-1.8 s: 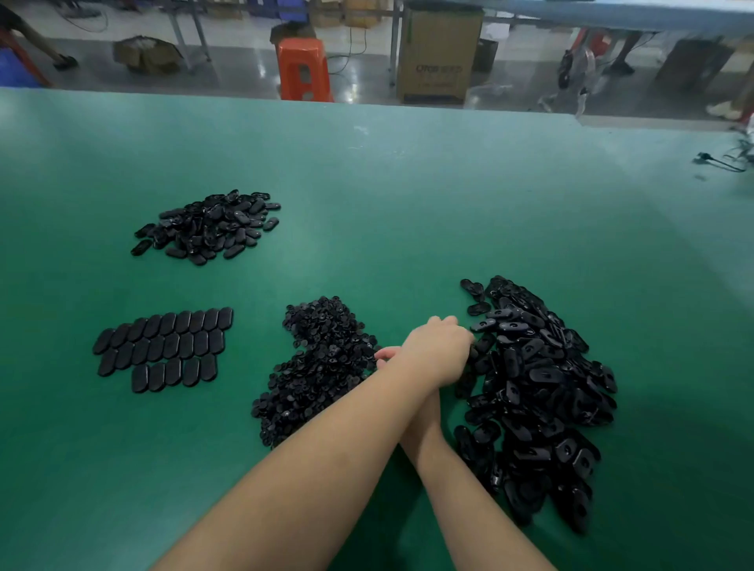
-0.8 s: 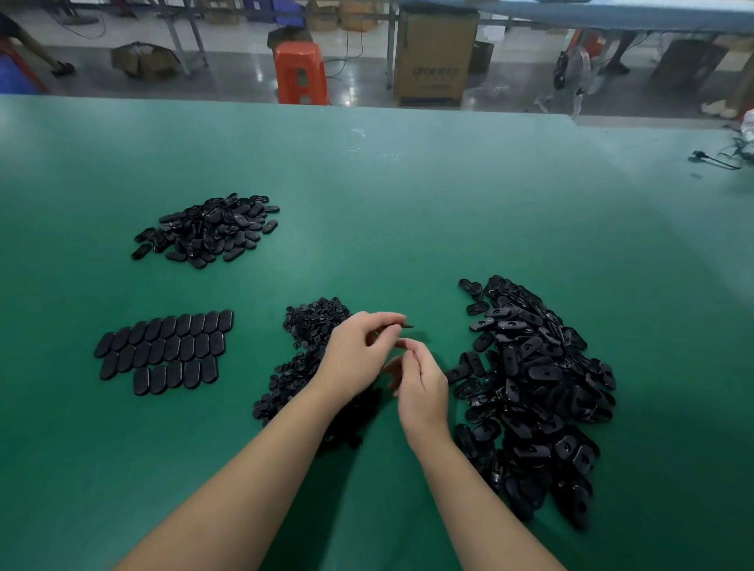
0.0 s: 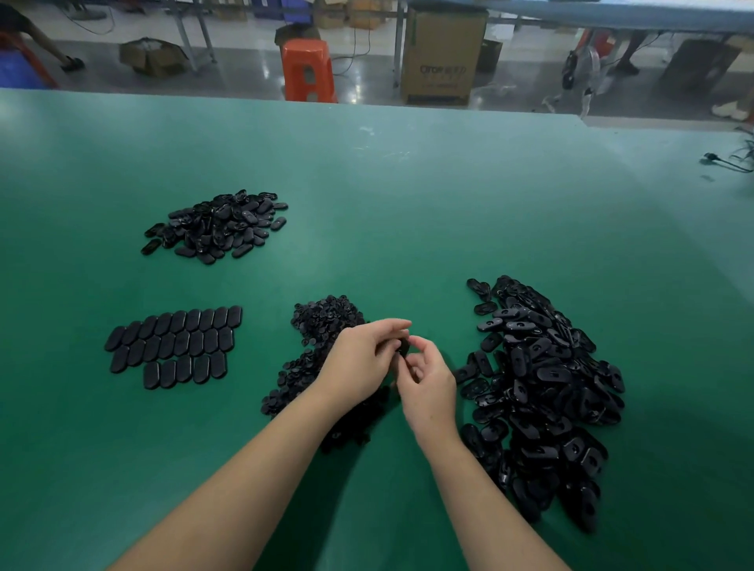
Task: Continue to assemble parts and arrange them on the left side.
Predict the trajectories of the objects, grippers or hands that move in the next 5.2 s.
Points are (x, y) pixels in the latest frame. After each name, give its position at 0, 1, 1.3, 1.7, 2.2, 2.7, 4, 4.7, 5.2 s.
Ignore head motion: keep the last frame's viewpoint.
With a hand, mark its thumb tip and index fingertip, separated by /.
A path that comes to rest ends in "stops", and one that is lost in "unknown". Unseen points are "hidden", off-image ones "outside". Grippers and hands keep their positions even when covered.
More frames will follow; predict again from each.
small black round insert: hidden hidden hidden (356, 328) (388, 346) (400, 345) hidden hidden hidden
left hand: (391, 341)/(408, 324) (296, 343)/(293, 345) (294, 334)/(298, 332) (354, 326)/(358, 328) (382, 344)/(386, 335) (387, 345)/(397, 343) (390, 349)/(389, 335) (400, 348)/(393, 334) (398, 351)/(397, 353)
right hand: (395, 356)/(401, 344) (407, 350)/(409, 349) (414, 350)/(405, 338) (417, 349)/(404, 341) (416, 350)/(404, 343) (414, 351)/(407, 340) stops

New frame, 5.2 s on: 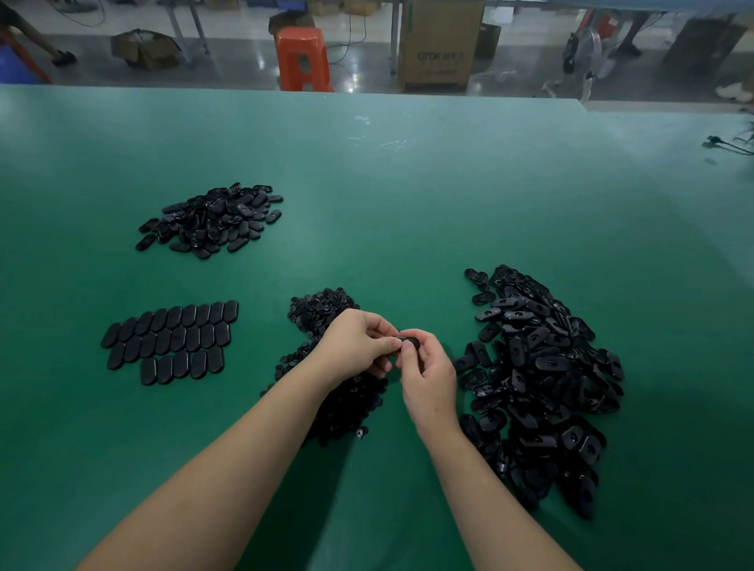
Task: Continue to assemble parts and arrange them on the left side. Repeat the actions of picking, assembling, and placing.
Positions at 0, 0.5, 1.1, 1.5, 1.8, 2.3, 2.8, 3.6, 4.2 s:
black oval plastic shell: (409, 343) (408, 342) (408, 341) (332, 319) (280, 317) (201, 313) stops
black oval plastic shell: hidden hidden hidden hidden hidden hidden hidden (456, 352) (408, 338)
left hand: (396, 342)/(395, 345) (395, 347)/(392, 346) (399, 341)/(396, 344) (332, 321)/(334, 317) (199, 324)/(196, 322) (202, 309)/(189, 310) (285, 343)/(293, 344) (297, 348)/(294, 353) (275, 334)/(278, 341)
right hand: (406, 343)/(398, 341) (409, 345)/(400, 340) (411, 344)/(399, 335) (409, 340)/(398, 319) (406, 340)/(396, 326) (402, 342)/(393, 331) (394, 341)/(383, 343) (457, 354)/(453, 347) (423, 337)/(415, 329)

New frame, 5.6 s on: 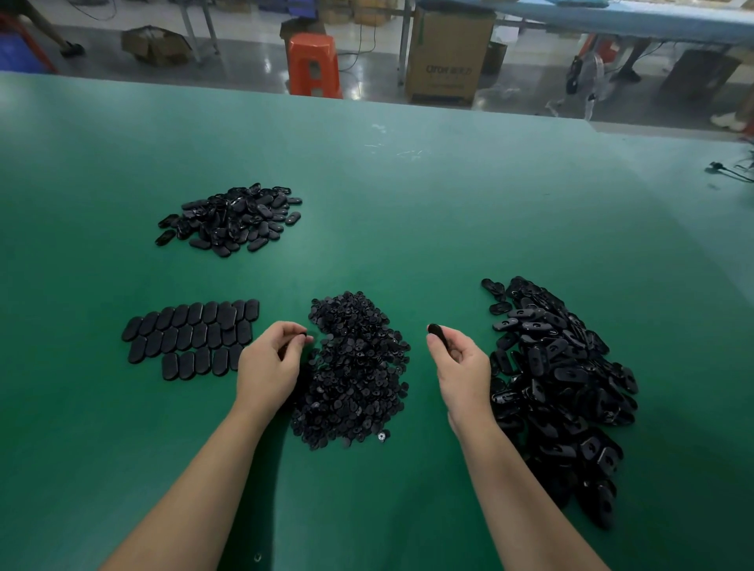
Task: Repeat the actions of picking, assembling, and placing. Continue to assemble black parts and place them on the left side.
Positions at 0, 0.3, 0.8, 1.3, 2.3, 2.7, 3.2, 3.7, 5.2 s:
black oval plastic shell: (437, 336) (438, 351) (435, 347) (436, 349) (440, 347) (441, 347) (441, 349) (443, 349) (213, 313)
small black round insert: (309, 338) (311, 341) (322, 329) (431, 347) hidden hidden hidden hidden hidden
left hand: (302, 338)/(309, 334) (306, 339)/(312, 340) (314, 328)/(324, 325) (424, 344)/(427, 345) (436, 342)/(429, 332) (430, 346)/(430, 347) (432, 348)/(431, 349) (428, 345)/(430, 347) (484, 362)/(486, 359)
right hand: (430, 333)/(432, 327) (440, 349)/(444, 345) (448, 348)/(436, 344) (451, 348)/(435, 344) (453, 349)/(439, 344) (440, 349)/(433, 340) (442, 351)/(433, 344) (442, 351)/(436, 347) unknown

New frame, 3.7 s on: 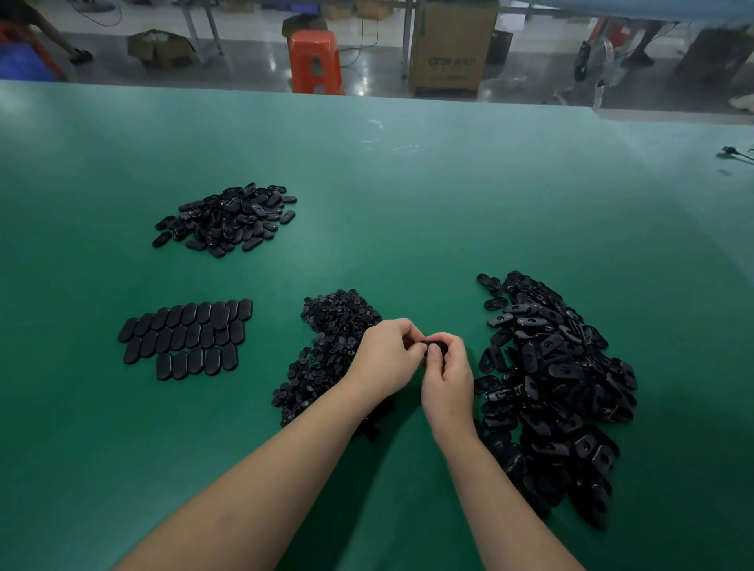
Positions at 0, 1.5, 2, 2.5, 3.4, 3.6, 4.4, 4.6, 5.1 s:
black oval plastic shell: (435, 346) (205, 314) stops
black oval plastic shell: hidden hidden (497, 365) (429, 314) (419, 345) stops
small black round insert: hidden hidden hidden hidden hidden hidden hidden (304, 322) (371, 321)
left hand: (419, 342)/(421, 345) (475, 359)/(478, 356) (466, 370)/(482, 363) (419, 316)/(426, 307) (288, 327)/(298, 295) (292, 318)/(295, 306) (296, 314)/(300, 313) (298, 317)/(297, 318) (370, 324)/(365, 324)

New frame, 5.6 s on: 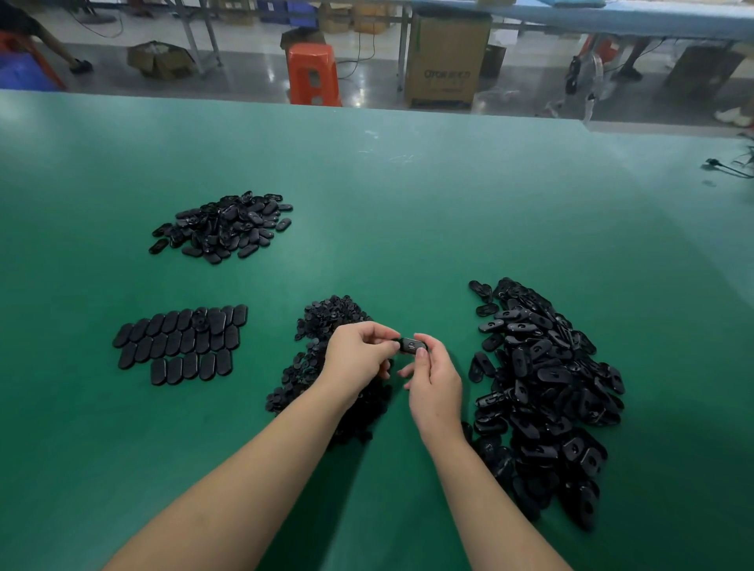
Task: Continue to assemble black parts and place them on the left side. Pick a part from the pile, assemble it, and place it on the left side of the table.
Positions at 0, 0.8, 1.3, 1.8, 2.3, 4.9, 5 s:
black oval plastic shell: (412, 346) (414, 349) (414, 349) (418, 350) (420, 351) (194, 344) (194, 344)
left hand: (393, 346)/(394, 342) (399, 350)/(402, 349) (411, 354)/(407, 349) (405, 353)/(407, 355) (408, 351)/(413, 353) (398, 334)/(405, 327) (393, 347)/(404, 341)

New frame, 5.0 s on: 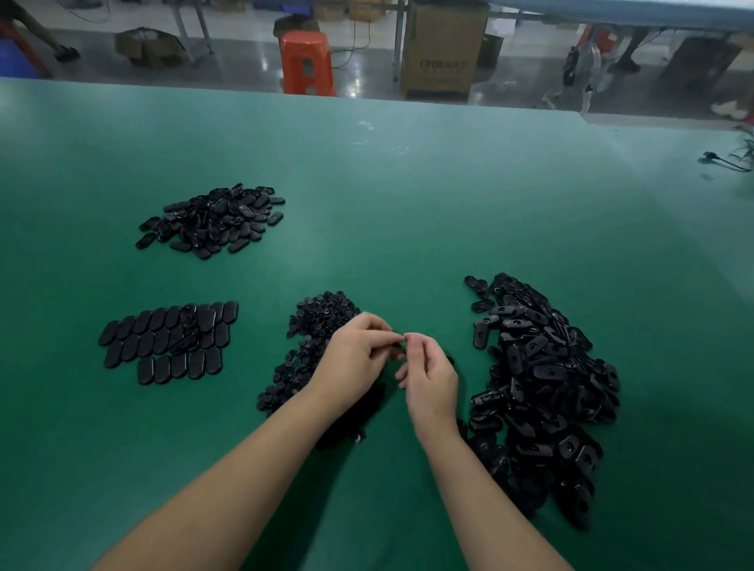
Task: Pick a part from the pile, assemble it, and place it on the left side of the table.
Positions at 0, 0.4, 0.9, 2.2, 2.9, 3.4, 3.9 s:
black oval plastic shell: (402, 341) (404, 345) (412, 345) (409, 350) (416, 354) (414, 360) (405, 346)
small black round insert: hidden hidden hidden hidden (341, 318) (363, 319) (390, 350)
left hand: (388, 344)/(399, 338) (344, 326)/(354, 321) (305, 337)/(299, 340) (306, 345)/(299, 344) (336, 324)/(339, 323) (362, 326)/(361, 321) (384, 351)/(390, 350)
right hand: (408, 354)/(406, 340) (408, 349)/(400, 341) (412, 346)/(410, 324) (401, 346)/(405, 345) (408, 346)/(402, 342) (399, 348)/(394, 348) (414, 352)/(414, 332)

